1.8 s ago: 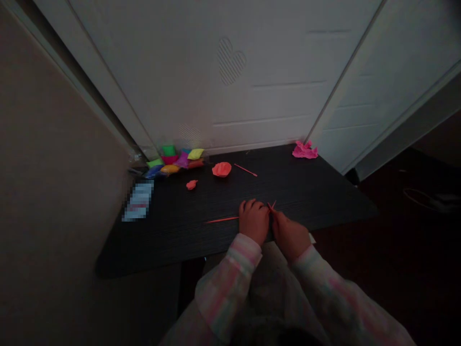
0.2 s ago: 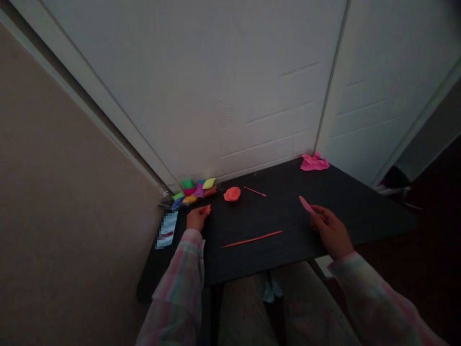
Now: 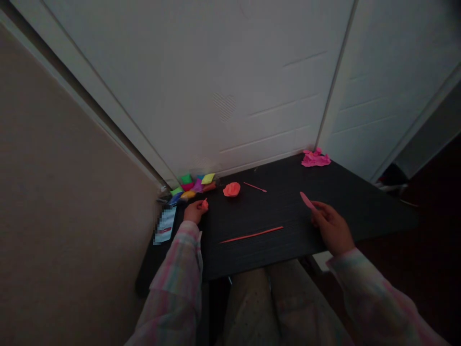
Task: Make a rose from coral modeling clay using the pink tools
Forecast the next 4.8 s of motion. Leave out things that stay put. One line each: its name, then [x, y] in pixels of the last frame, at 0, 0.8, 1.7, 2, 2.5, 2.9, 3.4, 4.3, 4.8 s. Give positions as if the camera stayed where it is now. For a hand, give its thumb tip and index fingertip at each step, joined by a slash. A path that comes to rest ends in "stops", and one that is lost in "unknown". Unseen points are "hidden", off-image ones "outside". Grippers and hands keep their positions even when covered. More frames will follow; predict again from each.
pink plastic clay knife: [311, 205] [309, 209] [223, 247] [222, 247] [222, 247] [221, 250] [272, 217] [291, 207] [292, 206]
small coral clay lump: [205, 205] [206, 213] hidden hidden hidden hidden [202, 217] stops
tiny coral clay sliver: hidden hidden hidden hidden hidden [223, 238] [223, 238] [193, 210] hidden
left hand: [208, 210]/[205, 203] [208, 209]/[205, 217] [207, 211]/[205, 213] [207, 211]/[205, 213] [207, 210]/[205, 213] [205, 210]/[203, 210] [215, 224]/[215, 221] [194, 213]/[195, 212] [201, 215]/[200, 215]
right hand: [312, 210]/[309, 206] [310, 211]/[308, 206] [239, 260]/[233, 241] [238, 259]/[234, 241] [239, 262]/[234, 243] [237, 262]/[232, 243] [279, 221]/[280, 219] [292, 210]/[289, 211] [293, 210]/[291, 211]

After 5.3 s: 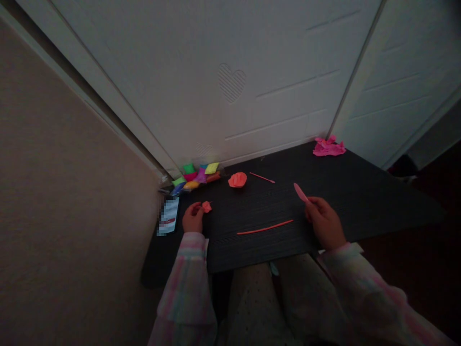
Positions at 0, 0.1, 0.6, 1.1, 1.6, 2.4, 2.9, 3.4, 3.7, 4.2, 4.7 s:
long thin coral clay strip: [265, 228] [265, 228] [265, 228] [265, 228] [265, 228] [263, 227] [263, 223] [263, 219] stops
left hand: [202, 207]/[201, 203] [204, 206]/[201, 203] [206, 208]/[206, 206] [207, 206]/[207, 209] [209, 209]/[208, 204] [244, 216]/[244, 203] [254, 203]/[248, 194] [253, 202]/[247, 194] [255, 208]/[248, 199] [256, 212]/[249, 201] [251, 201]/[245, 193]
right hand: [306, 202]/[303, 203] [305, 202]/[303, 203] [305, 202]/[304, 204] [305, 203]/[301, 199] [304, 206]/[299, 200] [271, 207]/[270, 194] [258, 198]/[258, 189] [257, 197]/[258, 188] [258, 203]/[260, 192] [259, 206]/[262, 195] [254, 196]/[257, 186]

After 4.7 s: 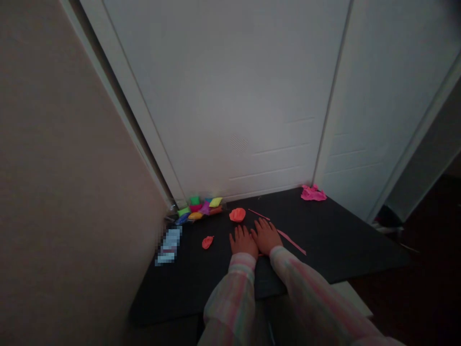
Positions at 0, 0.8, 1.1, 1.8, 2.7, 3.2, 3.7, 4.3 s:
right hand: [253, 231]/[255, 222] [257, 245]/[260, 233] unknown

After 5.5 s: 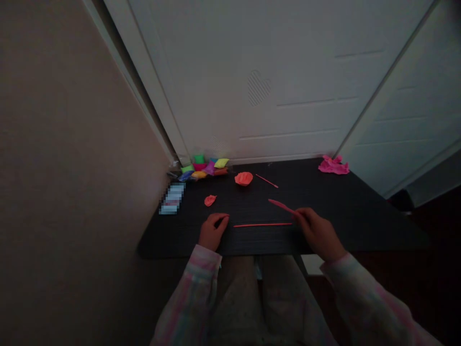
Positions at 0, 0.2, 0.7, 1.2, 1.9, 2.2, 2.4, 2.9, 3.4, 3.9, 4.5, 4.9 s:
pink plastic clay knife: [290, 210] [254, 231] [248, 229] [254, 227] [273, 264] [259, 253] [257, 249] [252, 239] [254, 234] [253, 235] [255, 232] [263, 227]
left hand: [227, 217]/[229, 216] [226, 219]/[231, 222] [235, 221]/[231, 218] [233, 225]/[232, 225] [231, 260]/[228, 260] [230, 243]/[227, 243] [233, 238]/[230, 238] [232, 233]/[234, 232] [231, 235]/[237, 226] [234, 235]/[238, 228] [230, 232]/[232, 221] [232, 232]/[234, 221]
right hand: [294, 216]/[291, 216] [264, 236]/[258, 234] [255, 236]/[247, 230] [257, 226]/[260, 236] [285, 264]/[274, 265] [272, 261]/[258, 250] [265, 257]/[255, 247] [265, 233]/[253, 235] [267, 236]/[254, 232] [266, 233]/[254, 232] [266, 234]/[253, 228] [272, 234]/[260, 226]

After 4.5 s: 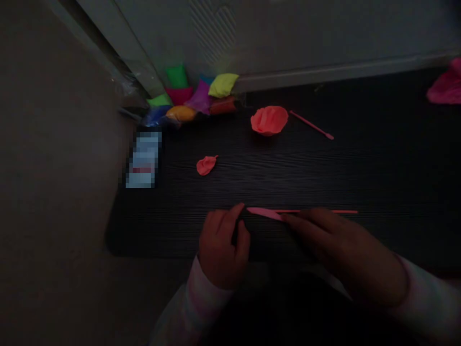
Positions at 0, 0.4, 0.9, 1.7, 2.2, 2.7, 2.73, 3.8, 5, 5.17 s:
pink plastic clay knife: [279, 216] [296, 213] [290, 216] [295, 215] [303, 215] [301, 216] [301, 216] [313, 215] [327, 215] [325, 215]
left hand: [241, 226]/[244, 206] [245, 226]/[249, 207] [263, 231]/[268, 209] [262, 229]/[257, 211] [278, 236]/[275, 208] [286, 234]/[280, 211] [286, 234]/[280, 211] [298, 232]/[294, 212] [312, 232]/[309, 212] [310, 231]/[310, 214]
right hand: [306, 234]/[281, 219] [320, 235]/[296, 217] [319, 237]/[293, 219] [318, 234]/[296, 217] [330, 238]/[305, 220] [329, 237]/[303, 221] [329, 237]/[302, 220] [343, 238]/[313, 220] [355, 238]/[327, 219] [353, 238]/[326, 221]

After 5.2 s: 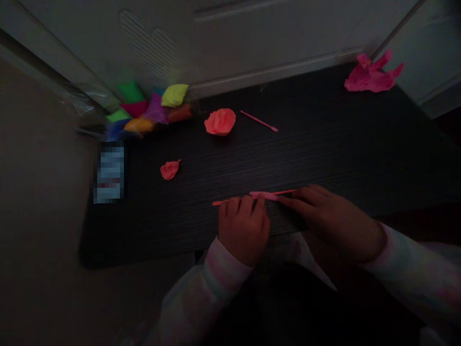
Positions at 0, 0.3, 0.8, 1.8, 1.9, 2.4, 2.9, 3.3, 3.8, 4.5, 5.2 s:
pink plastic clay knife: [275, 197] [281, 194] [289, 195] [292, 192] [289, 194] [287, 195] [303, 189] [302, 189] [302, 188] [309, 188] [304, 188]
left hand: [264, 213]/[264, 199] [255, 209]/[248, 187] [283, 219]/[275, 194] [273, 211]/[268, 189] [276, 212]/[273, 191] [277, 212]/[273, 192] [286, 212]/[279, 187] [294, 207]/[288, 188] [292, 203]/[288, 188] [302, 208]/[298, 186] [279, 200]/[280, 180]
right hand: [297, 212]/[277, 202] [300, 204]/[283, 196] [314, 209]/[292, 198] [313, 206]/[294, 194] [311, 208]/[291, 196] [309, 207]/[288, 197] [326, 202]/[306, 191] [326, 203]/[303, 192] [324, 201]/[303, 192] [328, 203]/[308, 189] [326, 201]/[307, 188]

